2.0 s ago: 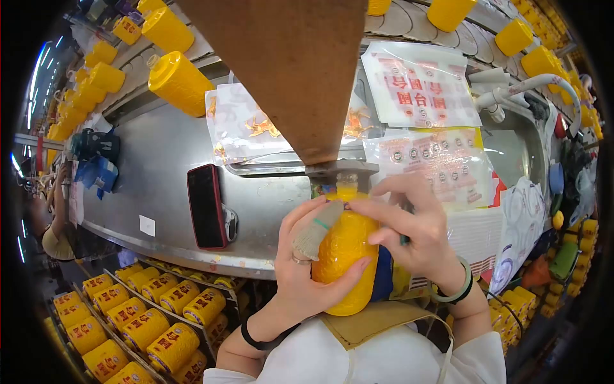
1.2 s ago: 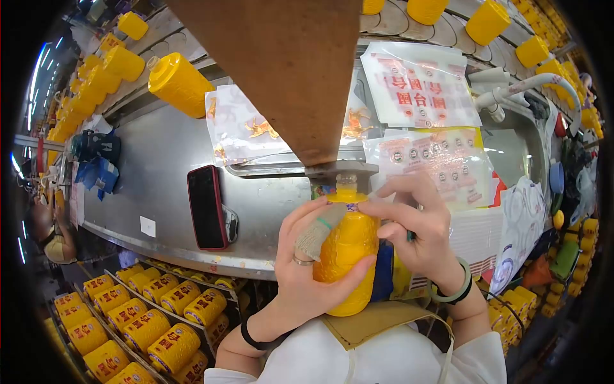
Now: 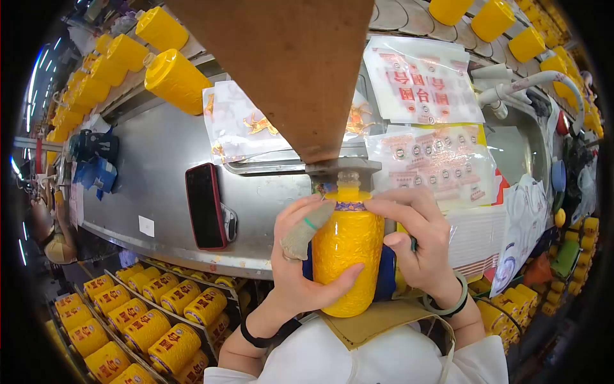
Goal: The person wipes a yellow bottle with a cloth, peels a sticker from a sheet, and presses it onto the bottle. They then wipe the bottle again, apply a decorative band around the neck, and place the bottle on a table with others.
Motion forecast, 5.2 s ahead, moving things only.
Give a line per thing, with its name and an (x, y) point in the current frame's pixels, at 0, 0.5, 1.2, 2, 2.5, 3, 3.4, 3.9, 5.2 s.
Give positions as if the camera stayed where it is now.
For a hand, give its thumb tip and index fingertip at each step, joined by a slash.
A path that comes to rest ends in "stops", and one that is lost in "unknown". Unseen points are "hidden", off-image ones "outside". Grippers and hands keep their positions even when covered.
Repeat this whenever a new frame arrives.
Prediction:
small green scraper: (413, 244) (412, 245) hidden hidden (377, 325) (380, 314) (376, 296) (374, 316) (374, 320)
left hand: (354, 262)/(331, 208) (354, 262)/(336, 210) (355, 261)/(343, 212) (257, 222)/(315, 186) (268, 218)/(321, 183) (306, 227)/(339, 186) (312, 258)/(334, 207) (275, 210)/(334, 196) (261, 184)/(310, 175)

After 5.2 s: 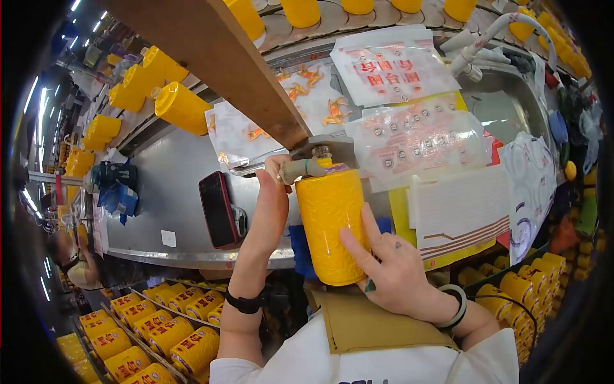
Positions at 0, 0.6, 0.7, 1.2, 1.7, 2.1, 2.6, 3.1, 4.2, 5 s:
small green scraper: (369, 285) (373, 267) (372, 268) (376, 268) (371, 270) (370, 267) (381, 265) (370, 269) hidden hidden
left hand: (249, 167)/(294, 160) (249, 187)/(282, 161) (255, 185)/(293, 165) (244, 173)/(284, 165) (259, 169)/(301, 168) (270, 160)/(299, 167) (258, 173)/(292, 168) (288, 166)/(305, 172) (263, 162)/(297, 169) (298, 251)/(278, 203)
right hand: (374, 264)/(361, 217) (363, 269)/(366, 207) (366, 268)/(365, 207) (366, 263)/(369, 207) (372, 265)/(364, 210) (374, 255)/(363, 209) (362, 267)/(366, 209) (372, 254)/(357, 215) (369, 256)/(359, 216) (446, 229)/(456, 215)

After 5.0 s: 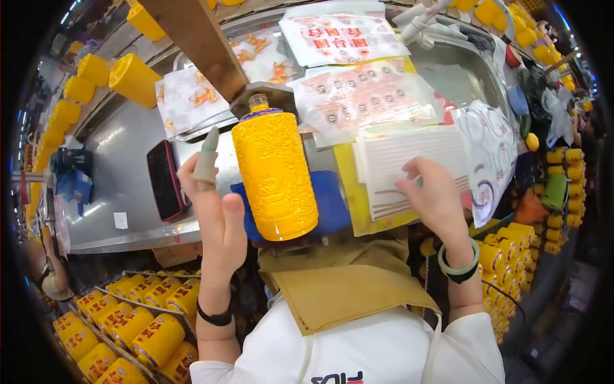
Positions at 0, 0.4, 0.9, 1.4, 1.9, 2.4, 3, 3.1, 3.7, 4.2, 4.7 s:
thin brown decal strip: (408, 189) (401, 192) (405, 194) (401, 193) (405, 192) (396, 197) (356, 205) (322, 226) (293, 234) stops
small green scraper: hidden hidden hidden hidden hidden (430, 196) (393, 211) (377, 232) (347, 235) (347, 231) (348, 230)
left hand: (231, 190)/(215, 149) (276, 235)/(223, 170) (301, 224)/(240, 176) (307, 218)/(245, 171) (306, 217)/(245, 171) (290, 219)/(247, 178) (299, 223)/(245, 176) (302, 227)/(244, 176) (287, 237)/(241, 184) unknown
right hand: (399, 182)/(409, 168) (407, 196)/(412, 184) (419, 192)/(418, 188) (413, 189)/(412, 186) (414, 195)/(415, 187) (410, 199)/(408, 197) (365, 208)/(366, 206) (339, 229)/(340, 226) (306, 238)/(314, 234) (309, 232)/(318, 229) (309, 231)/(319, 228)

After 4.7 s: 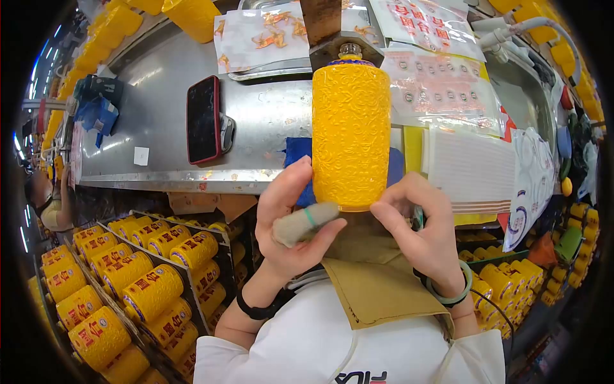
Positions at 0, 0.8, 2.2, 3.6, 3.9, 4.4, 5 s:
small green scraper: (418, 218) (427, 216) (429, 212) (432, 212) (430, 211) stops
left hand: (336, 217)/(319, 182) (339, 205)/(345, 203) (342, 200)/(343, 192) (333, 205)/(327, 195) (349, 206)/(356, 202) (327, 203)/(312, 182) (332, 203)/(341, 198)
right hand: (376, 209)/(386, 209) (388, 207)/(396, 208) (390, 205)/(397, 204) (392, 206)/(400, 207) (391, 204)/(399, 204) (388, 205)/(395, 204) unknown

